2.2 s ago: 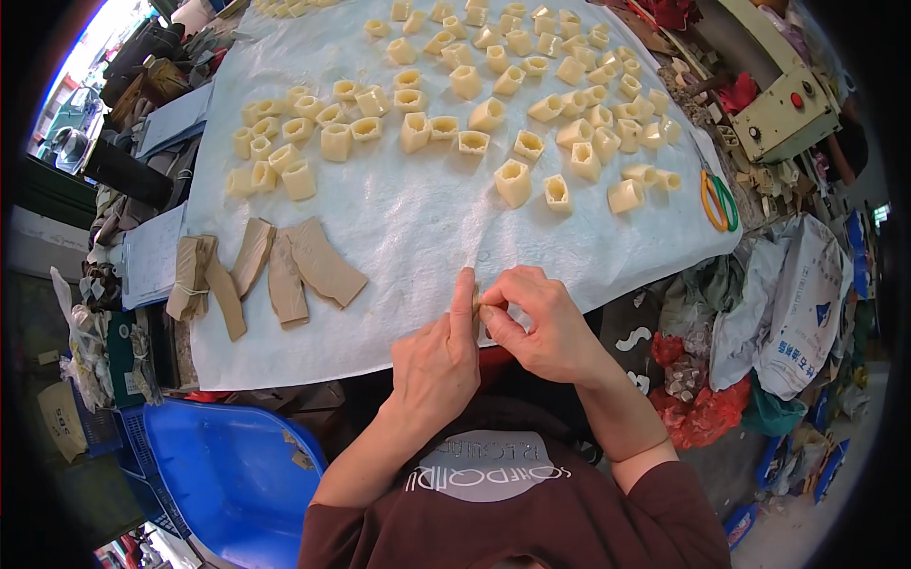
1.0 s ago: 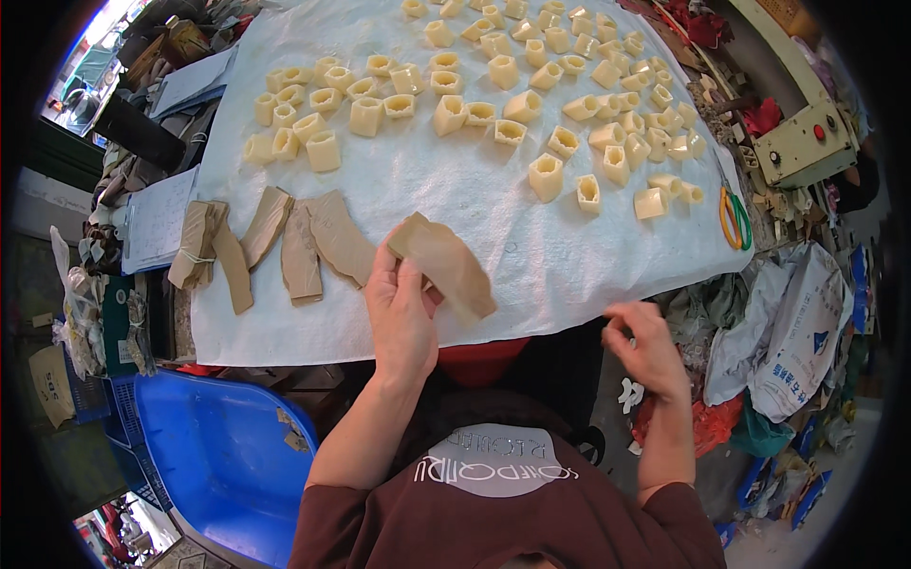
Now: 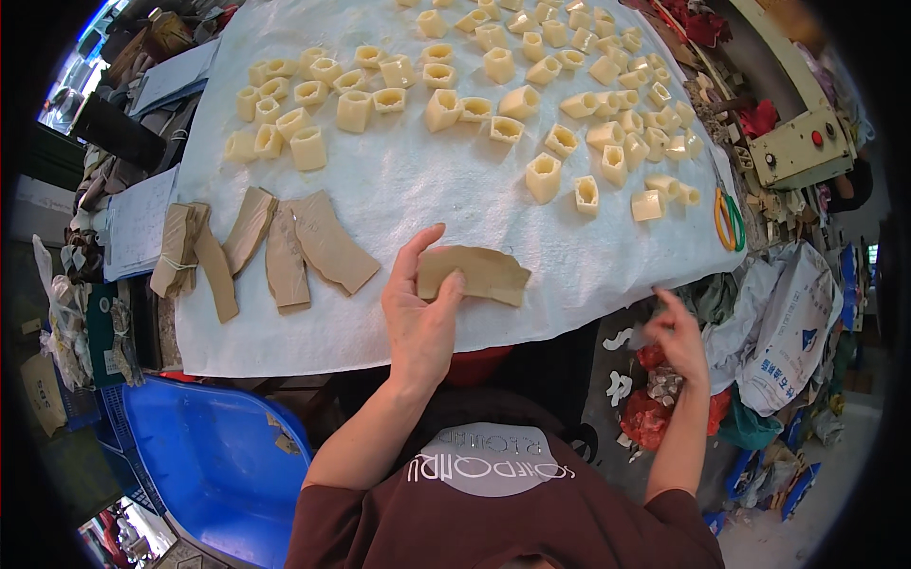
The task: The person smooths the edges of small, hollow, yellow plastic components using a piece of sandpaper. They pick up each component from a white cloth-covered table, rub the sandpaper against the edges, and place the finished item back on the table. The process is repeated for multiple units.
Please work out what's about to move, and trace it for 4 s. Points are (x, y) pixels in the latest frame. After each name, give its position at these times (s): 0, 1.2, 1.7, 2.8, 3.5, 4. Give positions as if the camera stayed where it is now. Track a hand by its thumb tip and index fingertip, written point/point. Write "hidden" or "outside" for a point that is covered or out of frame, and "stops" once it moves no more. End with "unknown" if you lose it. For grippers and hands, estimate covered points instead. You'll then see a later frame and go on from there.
stack of brown paper strips: (474, 275) (431, 308) (475, 288) stops
brown paper strip: hidden (437, 285) (624, 248) (606, 297) (591, 313) (513, 376)
hollow yellow plastic piece: (443, 110) (443, 110) (443, 110) (418, 141) (364, 180) (472, 358)
hollow yellow plastic piece: (475, 110) (475, 110) (475, 110) (452, 146) (423, 158) (423, 158)
left hand: (460, 278)/(447, 238) (417, 328)/(425, 311) (435, 324)/(448, 305) (419, 157)/(425, 118) (374, 194)/(374, 149) (462, 375)/(472, 331)
right hand: (660, 327)/(661, 306) (467, 298)/(463, 290) (623, 247)/(633, 227) (608, 298)/(611, 289) (586, 311)/(595, 294) (507, 380)/(516, 367)

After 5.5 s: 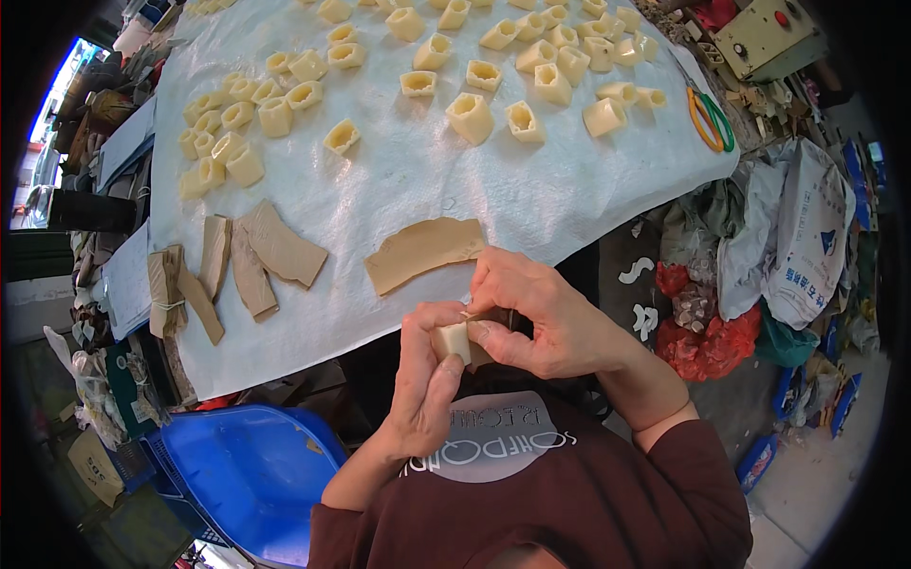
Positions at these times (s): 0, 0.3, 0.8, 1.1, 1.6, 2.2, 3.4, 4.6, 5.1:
brown paper strip: (487, 339) (490, 325) (484, 322) (464, 319) (504, 278) (506, 295) (496, 290) (487, 287) (475, 300)
hollow yellow plastic piece: (453, 341) (450, 336) (439, 328) (421, 313) (432, 329) (452, 356) (452, 306) (451, 294) (459, 291)
left hand: (451, 361)/(455, 320) (452, 353)/(453, 311) (437, 337)/(443, 301) (442, 328)/(423, 301) (457, 353)/(435, 321) (474, 385)/(457, 364) (488, 331)/(412, 267) (496, 315)/(422, 246) (482, 328)/(448, 258)
right hand: (486, 337)/(482, 323) (484, 351)/(478, 316) (476, 364)/(457, 297) (476, 377)/(481, 317) (490, 333)/(476, 287) (489, 328)/(481, 307) (491, 297)/(501, 278) (481, 288)/(494, 276) (482, 306)/(494, 290)

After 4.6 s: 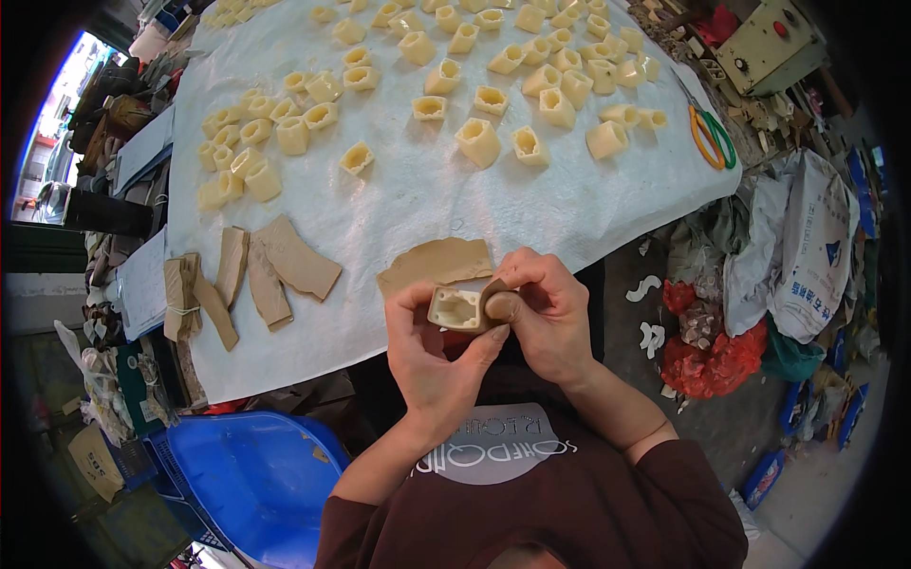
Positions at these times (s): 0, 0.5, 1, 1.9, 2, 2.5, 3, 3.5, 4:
brown paper strip: (491, 303) (480, 315) (470, 322) (466, 323) (469, 321) (475, 325) (471, 312) (466, 309) (445, 300)
hollow yellow plastic piece: (457, 309) (464, 306) (464, 319) (465, 320) (468, 318) (476, 322) (471, 311) (466, 307) (448, 298)
left hand: (500, 329)/(431, 264) (486, 342)/(455, 276) (488, 342)/(467, 280) (494, 335)/(460, 304) (495, 335)/(462, 307) (505, 339)/(464, 314) (501, 314)/(456, 305) (492, 311)/(456, 303) (473, 310)/(422, 282)
right hand: (485, 304)/(498, 293) (486, 320)/(497, 306) (479, 345)/(495, 314) (493, 319)/(498, 316) (495, 317)/(501, 319) (500, 299)/(479, 272) (496, 300)/(473, 281) (474, 327)/(463, 276) (493, 325)/(481, 259)

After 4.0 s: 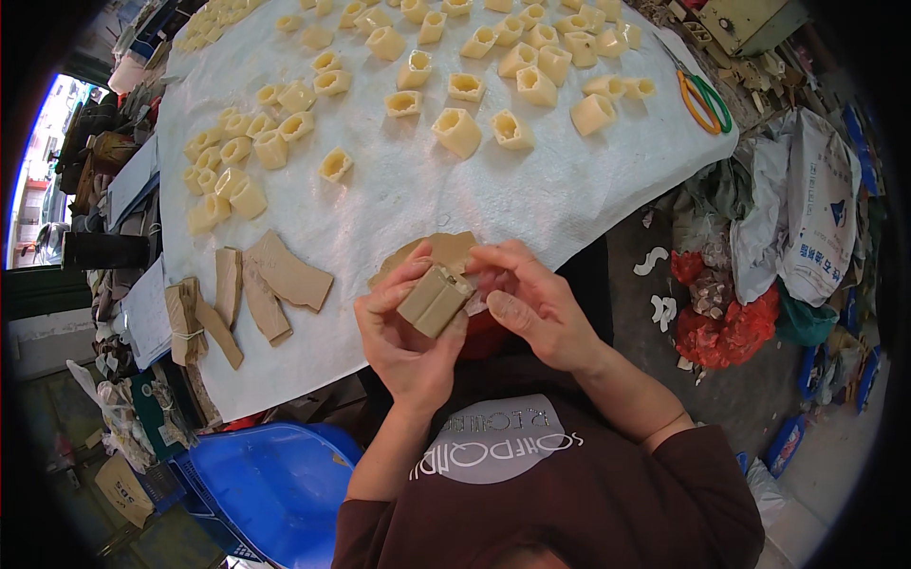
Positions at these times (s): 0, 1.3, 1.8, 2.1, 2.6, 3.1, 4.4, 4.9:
brown paper strip: (434, 302) (462, 318) (459, 316) (448, 320) (445, 327) (447, 320) (453, 302) (453, 287)
hollow yellow plastic piece: (437, 299) (462, 318) (459, 316) (448, 319) (445, 327) (447, 320) (453, 302) (453, 287)
left hand: (465, 308)/(408, 286) (463, 365)/(447, 260) (458, 337)/(473, 282) (447, 330)/(467, 293) (402, 302)/(446, 274) (420, 307)/(449, 255) (418, 306)/(421, 250) (454, 311)/(437, 246)
right hand: (485, 323)/(468, 254) (472, 343)/(444, 307) (475, 309)/(446, 289) (462, 331)/(439, 304) (463, 354)/(437, 302) (460, 343)/(446, 289) (450, 331)/(432, 290) (482, 307)/(470, 264)

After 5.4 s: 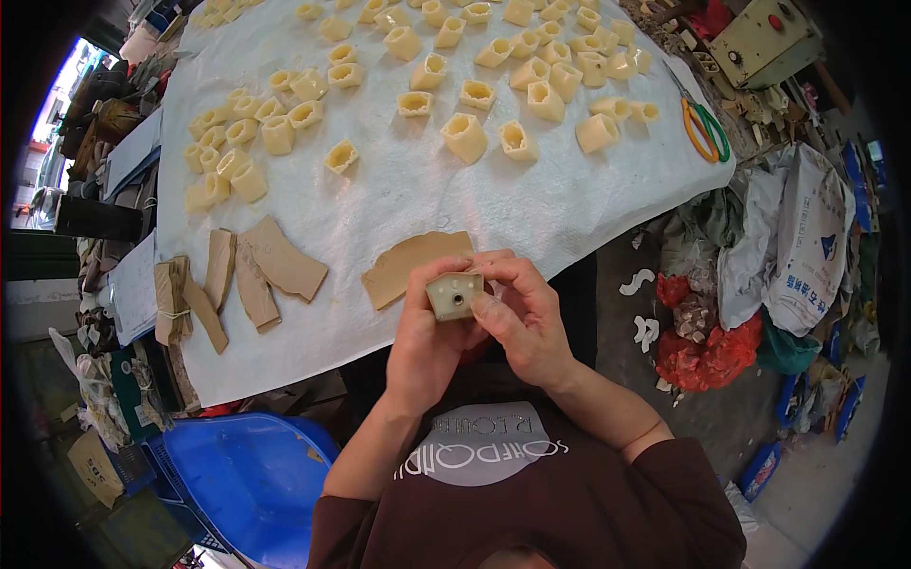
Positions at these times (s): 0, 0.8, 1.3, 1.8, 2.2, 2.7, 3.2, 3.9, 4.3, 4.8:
brown paper strip: (455, 296) (442, 303) (460, 330) (479, 353) (483, 355) (487, 351) (483, 330) (473, 328) (432, 310) hidden
hollow yellow plastic piece: (455, 296) (442, 303) (460, 330) (480, 356) (486, 357) (490, 352) (486, 331) (473, 328) (431, 303) hidden
left hand: (433, 308)/(457, 261) (419, 304)/(442, 270) (455, 346)/(467, 303) (470, 356)/(484, 303) (473, 344)/(489, 299) (476, 343)/(490, 316) (477, 339)/(493, 305) (442, 308)/(471, 276) (366, 295)/(439, 279) (278, 430)/(279, 425)
right hand: (475, 307)/(470, 279) (459, 322)/(458, 288) (489, 296)/(473, 283) (475, 319)/(484, 332) (478, 323)/(488, 337) (491, 318)/(464, 327) (504, 311)/(455, 309) (493, 309)/(446, 291) (479, 279)/(449, 241) (416, 299)/(414, 280)

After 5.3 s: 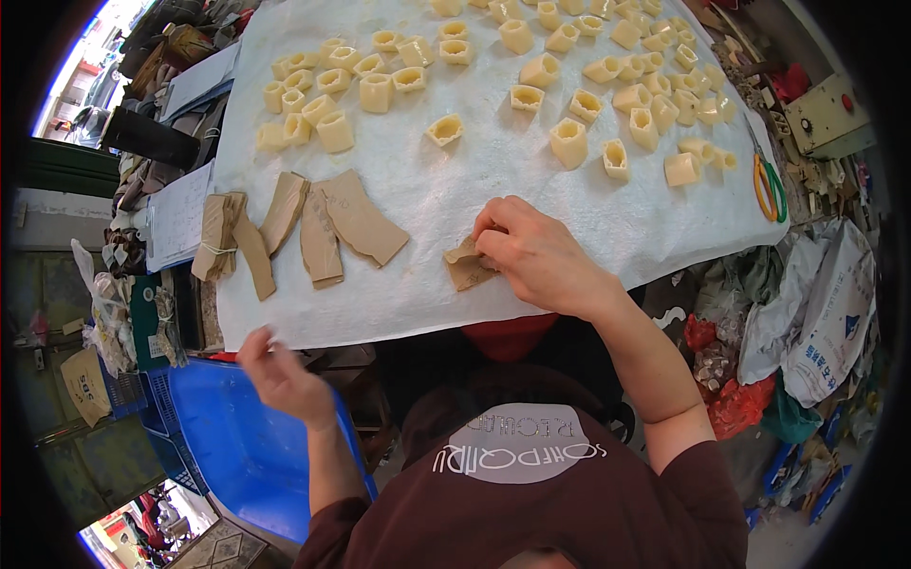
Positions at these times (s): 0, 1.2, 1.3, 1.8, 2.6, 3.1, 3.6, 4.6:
hollow yellow plastic piece: (446, 131) (482, 206) (491, 225) (504, 329) (520, 338) (523, 332) (507, 305) (510, 317)
brown paper strip: (467, 256) (602, 295) (592, 305) (545, 343) (552, 340) (558, 333) (554, 309) (588, 299)
left hand: (285, 347)/(274, 330) (464, 206)/(480, 170) (471, 226)/(493, 193) (491, 327)/(509, 287) (525, 354)/(522, 298) (528, 337)/(530, 290) (519, 305)/(498, 261) (522, 345)/(494, 281)
right hand: (497, 259)/(494, 253) (600, 300)/(609, 275) (588, 310)/(597, 283) (540, 344)/(548, 334) (546, 333)/(557, 313) (554, 343)/(553, 320) (537, 351)/(552, 274) (578, 363)/(565, 306)

